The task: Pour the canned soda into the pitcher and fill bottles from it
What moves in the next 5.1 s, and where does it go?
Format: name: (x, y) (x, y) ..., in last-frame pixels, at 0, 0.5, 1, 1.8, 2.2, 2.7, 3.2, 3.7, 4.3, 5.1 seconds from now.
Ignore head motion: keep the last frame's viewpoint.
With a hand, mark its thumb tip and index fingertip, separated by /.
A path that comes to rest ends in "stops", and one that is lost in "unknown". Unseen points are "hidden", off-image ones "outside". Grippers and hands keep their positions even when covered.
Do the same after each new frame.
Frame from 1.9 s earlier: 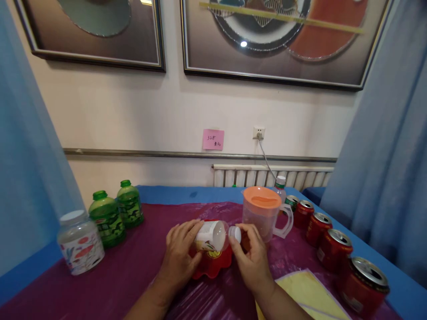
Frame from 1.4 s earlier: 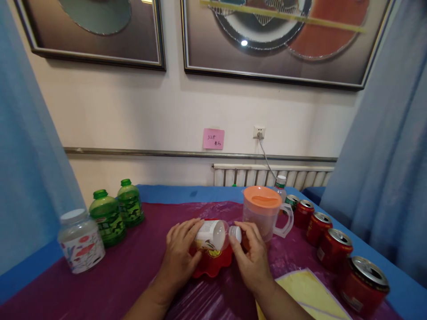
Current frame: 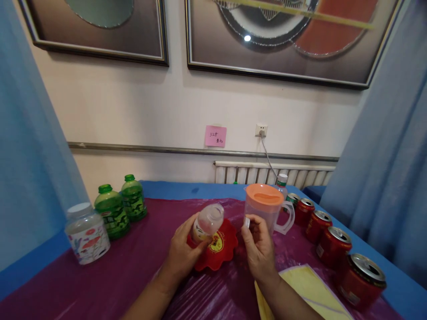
small clear bottle with lemon label: (207, 224) (207, 224) (208, 225) (207, 227) (209, 228) (211, 230) (212, 231) stops
white bottle cap: (247, 223) (228, 300) stops
clear pitcher with orange lid: (263, 213) (263, 213) (263, 213) (260, 205) (258, 194) (255, 196) stops
left hand: (208, 236)/(200, 215) (211, 238)/(204, 220) (209, 241)/(206, 222) (207, 245)/(205, 224) (209, 247)/(206, 225) (210, 251)/(207, 228) (211, 253)/(207, 229) stops
right hand: (246, 227)/(246, 216) (224, 309)/(231, 295) (286, 226)/(294, 217) (268, 167)/(279, 183) (254, 154)/(272, 165) (246, 160)/(266, 166) (241, 161)/(261, 166) (240, 162)/(259, 166) stops

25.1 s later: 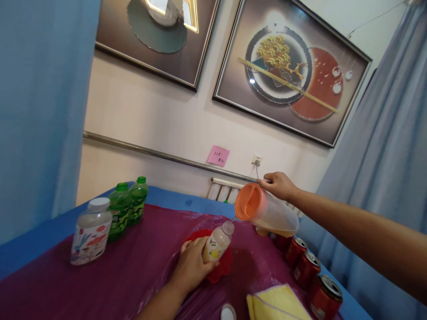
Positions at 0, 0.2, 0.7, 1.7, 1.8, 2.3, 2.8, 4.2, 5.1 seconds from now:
clear pitcher with orange lid: (266, 210) (266, 210) (266, 210) (266, 211) (266, 211) (266, 211) (263, 216) (256, 247) (259, 244)
left hand: (215, 263)/(213, 240) (215, 264)/(213, 240) (215, 264)/(214, 240) (215, 265)/(213, 240) (214, 265)/(214, 240) (215, 265)/(214, 240) (214, 264)/(214, 240) (216, 254)/(214, 235) (219, 255)/(214, 232)
right hand: (257, 182)/(272, 187) (257, 182)/(272, 187) (257, 182)/(272, 187) (257, 182)/(271, 187) (257, 182)/(271, 187) (257, 183)/(271, 187) (256, 187)/(270, 192) (277, 223)/(276, 236) (230, 310)/(229, 296)

